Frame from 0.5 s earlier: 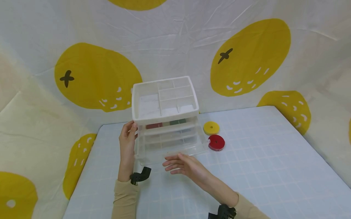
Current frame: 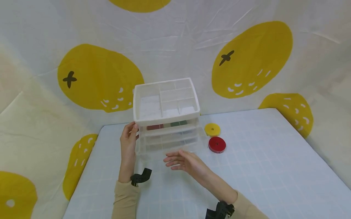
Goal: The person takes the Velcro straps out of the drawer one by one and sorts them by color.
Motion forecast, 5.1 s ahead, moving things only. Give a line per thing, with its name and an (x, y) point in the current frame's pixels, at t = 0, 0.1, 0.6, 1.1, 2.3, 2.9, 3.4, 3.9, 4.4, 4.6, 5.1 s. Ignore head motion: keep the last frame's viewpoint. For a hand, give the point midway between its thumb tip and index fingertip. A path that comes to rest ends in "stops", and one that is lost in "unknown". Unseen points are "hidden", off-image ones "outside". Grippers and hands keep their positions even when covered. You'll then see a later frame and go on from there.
clear plastic drawer: (171, 141) (170, 140) (169, 135) (167, 130) (168, 126) stops
right hand: (171, 154) (170, 153) (169, 145) (168, 139) (165, 132) (165, 129) (164, 131) (163, 148) (169, 146) (169, 145) (169, 139)

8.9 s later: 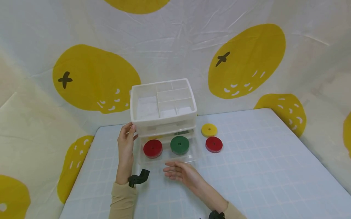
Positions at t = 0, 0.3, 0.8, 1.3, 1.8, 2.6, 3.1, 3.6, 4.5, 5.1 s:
green Velcro roll: (179, 145) (179, 145) (179, 145) (179, 145) (179, 145) (176, 145) (177, 145) (176, 145) (177, 144) (193, 147)
right hand: (168, 165) (168, 170) (171, 171) (177, 160) (177, 149) (174, 150) (174, 150) (174, 150) (175, 147) (193, 150)

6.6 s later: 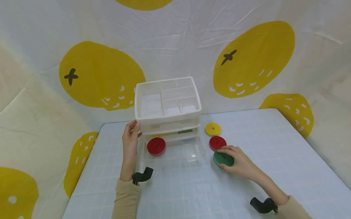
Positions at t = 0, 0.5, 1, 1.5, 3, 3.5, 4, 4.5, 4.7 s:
right hand: (220, 160) (220, 163) (219, 164) (219, 164) (218, 159) (208, 154) (190, 149) (173, 149) (168, 148)

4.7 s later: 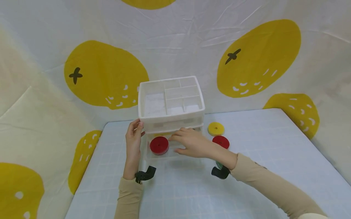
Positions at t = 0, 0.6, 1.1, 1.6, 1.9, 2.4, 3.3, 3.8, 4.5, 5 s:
red Velcro roll: (159, 145) (159, 145) (159, 145) (158, 146) (158, 148) (160, 148) (177, 143) (192, 138) (217, 137) (236, 136)
right hand: (171, 148) (163, 149) (156, 149) (153, 149) (154, 150) (155, 150) (171, 145) (187, 141) (213, 138) (233, 136)

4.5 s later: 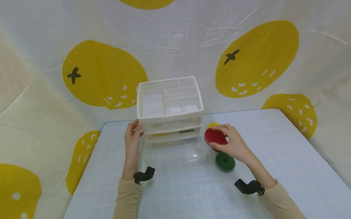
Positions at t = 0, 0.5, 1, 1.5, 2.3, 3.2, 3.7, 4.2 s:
red Velcro roll: (216, 137) (235, 136) (240, 137) (239, 140) (237, 142) stops
right hand: (212, 138) (232, 136) (238, 136) (237, 138) (235, 141) (235, 141) (230, 144) (217, 157)

